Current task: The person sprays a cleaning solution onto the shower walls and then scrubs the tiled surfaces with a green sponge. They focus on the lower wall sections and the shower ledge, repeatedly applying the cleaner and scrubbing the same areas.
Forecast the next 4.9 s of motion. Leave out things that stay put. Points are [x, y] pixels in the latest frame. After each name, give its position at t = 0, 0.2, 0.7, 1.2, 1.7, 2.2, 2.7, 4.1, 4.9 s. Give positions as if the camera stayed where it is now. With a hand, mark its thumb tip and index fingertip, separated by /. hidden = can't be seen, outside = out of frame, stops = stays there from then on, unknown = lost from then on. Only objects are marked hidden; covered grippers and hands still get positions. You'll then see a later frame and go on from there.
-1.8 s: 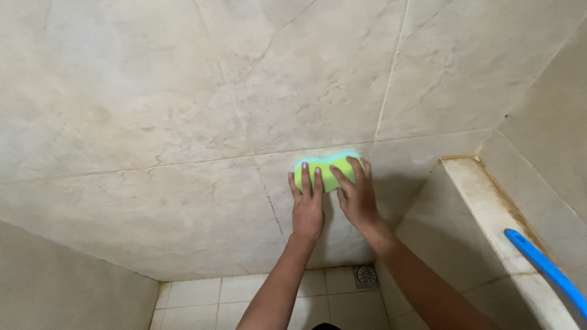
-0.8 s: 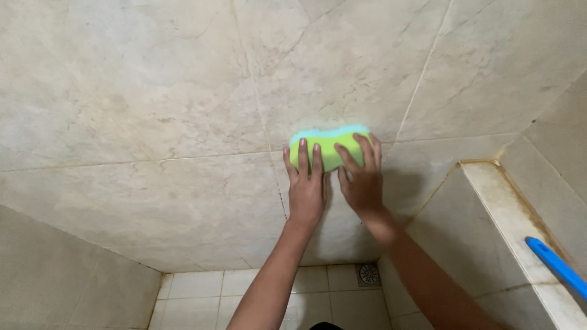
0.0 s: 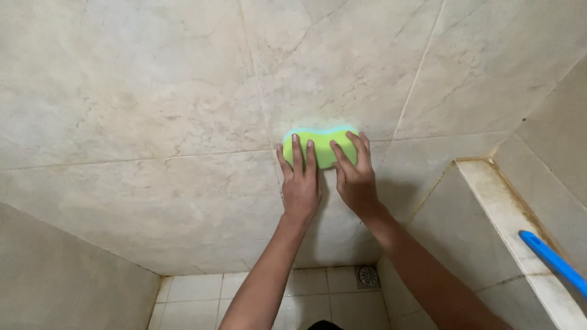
green and light blue sponge: [321, 148] [323, 136] [325, 158] [315, 163] [312, 149] [299, 155] [285, 150] [254, 148] [220, 134]
left hand: [315, 169]/[311, 142] [313, 160]/[310, 133] [310, 181]/[313, 155] [304, 184]/[303, 159] [297, 170]/[301, 144] [287, 178]/[288, 153] [270, 176]/[277, 149] [234, 178]/[246, 144] [223, 158]/[209, 131]
right hand: [338, 164]/[332, 144] [330, 158]/[331, 131] [339, 175]/[331, 155] [332, 176]/[323, 158] [328, 168]/[320, 146] [319, 168]/[310, 152] [301, 167]/[296, 148] [269, 169]/[259, 143] [239, 151]/[229, 131]

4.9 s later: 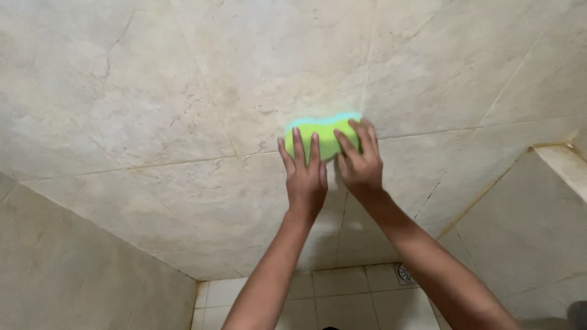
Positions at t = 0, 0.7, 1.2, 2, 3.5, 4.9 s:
green and light blue sponge: [324, 137] [317, 174] [312, 157] [290, 161] [240, 180] [203, 188]
left hand: [323, 161]/[316, 134] [307, 198]/[311, 171] [313, 178]/[303, 153] [279, 189]/[281, 164] [223, 203]/[225, 178] [187, 207]/[186, 183]
right hand: [340, 152]/[337, 131] [334, 186]/[325, 169] [329, 169]/[325, 151] [307, 176]/[299, 156] [253, 197]/[242, 177] [222, 205]/[209, 181]

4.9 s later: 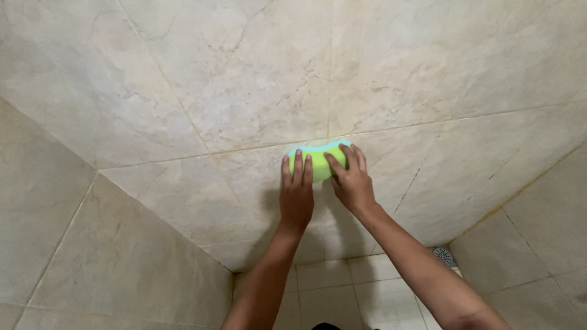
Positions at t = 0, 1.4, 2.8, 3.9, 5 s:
green and light blue sponge: [319, 161] [299, 170] [264, 161] [265, 174] [243, 161]
left hand: [301, 182]/[307, 156] [288, 189]/[291, 162] [258, 184]/[253, 159] [259, 187]/[255, 166] [235, 179]/[237, 155]
right hand: [336, 179]/[325, 155] [316, 186]/[308, 163] [282, 178]/[273, 155] [281, 188]/[272, 166] [263, 180]/[249, 155]

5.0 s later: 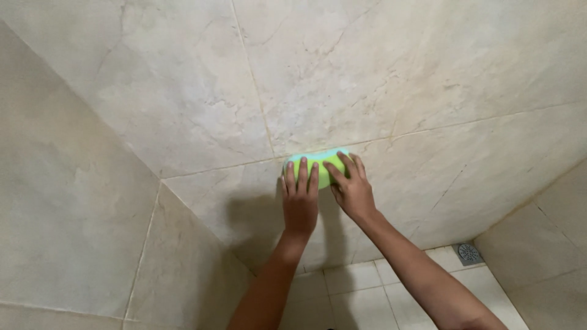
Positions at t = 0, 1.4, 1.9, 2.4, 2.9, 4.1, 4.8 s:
green and light blue sponge: [317, 169] [296, 154] [297, 184] [284, 145] [285, 181] [252, 177] [217, 157]
left hand: [309, 187]/[314, 164] [294, 175]/[285, 153] [294, 203]/[289, 181] [278, 166]/[273, 141] [278, 201]/[278, 177] [245, 195]/[243, 170] [211, 178]/[204, 150]
right hand: [335, 187]/[324, 163] [306, 175]/[299, 150] [307, 199]/[304, 181] [295, 164]/[291, 141] [299, 199]/[290, 176] [271, 193]/[261, 170] [237, 175]/[227, 150]

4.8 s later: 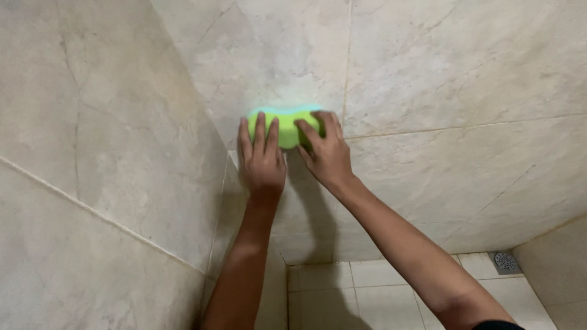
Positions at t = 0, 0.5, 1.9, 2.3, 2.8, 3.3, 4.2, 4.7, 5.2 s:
green and light blue sponge: [285, 127] [282, 146] [318, 161] [358, 168] [475, 180] outside outside outside outside
left hand: [276, 148]/[275, 119] [277, 166]/[275, 139] [301, 180]/[311, 155] [341, 187]/[354, 160] [452, 200]/[471, 171] outside outside outside outside
right hand: [301, 148]/[297, 121] [299, 161]/[289, 140] [334, 176]/[325, 155] [373, 189]/[369, 160] [486, 208]/[498, 175] outside outside outside outside

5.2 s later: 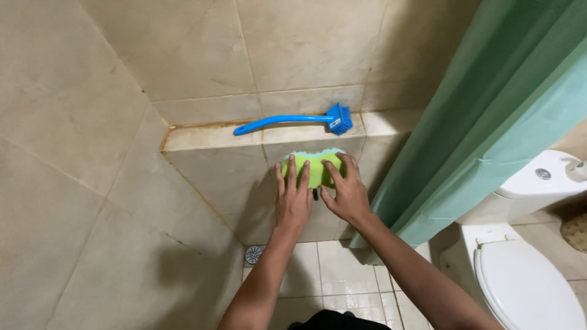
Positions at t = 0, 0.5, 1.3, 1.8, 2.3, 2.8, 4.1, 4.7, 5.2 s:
green and light blue sponge: [313, 170] [330, 159] [334, 155] [344, 157] [352, 156] [352, 156] [351, 155] [350, 157] [345, 158]
left hand: [312, 192]/[308, 162] [322, 181]/[326, 156] [328, 175]/[330, 152] [339, 176]/[341, 155] [342, 180]/[350, 156] [348, 178]/[348, 153] [346, 179]/[349, 155] [344, 180]/[343, 153] [343, 180]/[339, 153]
right hand: [323, 188]/[324, 162] [343, 174]/[343, 154] [345, 169]/[346, 151] [354, 171]/[357, 152] [363, 169]/[367, 150] [361, 168]/[367, 149] [363, 167]/[367, 150] [360, 169]/[364, 151] [355, 170]/[359, 152]

